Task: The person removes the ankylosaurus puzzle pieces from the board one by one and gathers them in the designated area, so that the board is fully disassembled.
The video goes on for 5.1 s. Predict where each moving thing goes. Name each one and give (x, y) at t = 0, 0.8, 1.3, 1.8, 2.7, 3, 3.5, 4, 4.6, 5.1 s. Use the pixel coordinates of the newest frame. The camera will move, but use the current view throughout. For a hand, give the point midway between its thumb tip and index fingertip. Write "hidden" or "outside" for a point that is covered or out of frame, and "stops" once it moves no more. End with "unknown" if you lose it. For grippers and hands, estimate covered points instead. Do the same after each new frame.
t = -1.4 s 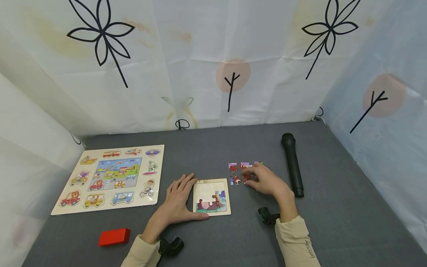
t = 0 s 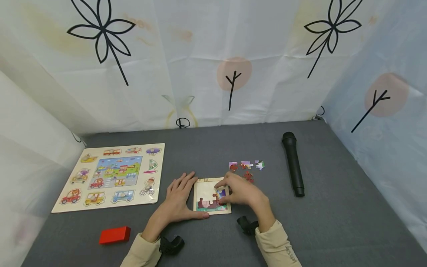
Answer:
blue and purple jigsaw piece: (222, 194) (221, 194) (221, 194) (221, 192) (231, 186) (238, 182) (255, 177) (263, 177) stops
right hand: (217, 197) (216, 200) (217, 198) (217, 194) (226, 189) (235, 184) (250, 180) (259, 179) (254, 179) (232, 183)

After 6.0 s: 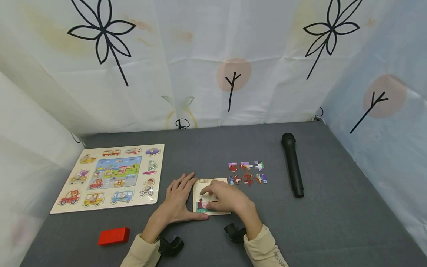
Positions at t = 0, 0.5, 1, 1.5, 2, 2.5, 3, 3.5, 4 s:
green and maroon corner jigsaw piece: (201, 206) (201, 207) (201, 207) (201, 207) (201, 207) (202, 205) (220, 199) (233, 196) (237, 194)
right hand: (202, 203) (197, 213) (199, 215) (200, 215) (198, 212) (199, 208) (217, 203) (231, 201) (236, 198)

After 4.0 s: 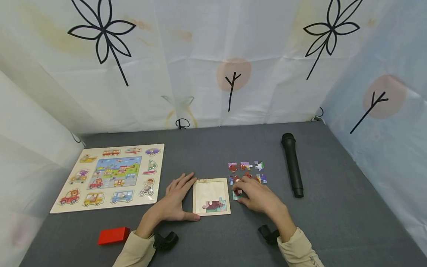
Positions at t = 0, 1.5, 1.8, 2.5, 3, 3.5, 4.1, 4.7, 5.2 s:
dark red edge jigsaw piece: (211, 206) (211, 206) (212, 206) (211, 206) (211, 206) (215, 204) (239, 196) (253, 193) (252, 193)
right hand: (236, 198) (211, 206) (208, 211) (209, 212) (209, 210) (213, 207) (237, 199) (251, 195) (249, 195)

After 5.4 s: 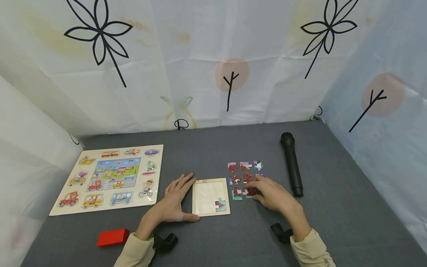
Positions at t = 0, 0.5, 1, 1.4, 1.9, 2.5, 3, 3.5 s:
teal corner jigsaw piece: (221, 205) (221, 205) (221, 205) (221, 205) (221, 205) (220, 205) (220, 205) (243, 193)
right hand: (248, 195) (241, 194) (225, 199) (219, 206) (217, 210) (218, 212) (218, 210) (239, 197)

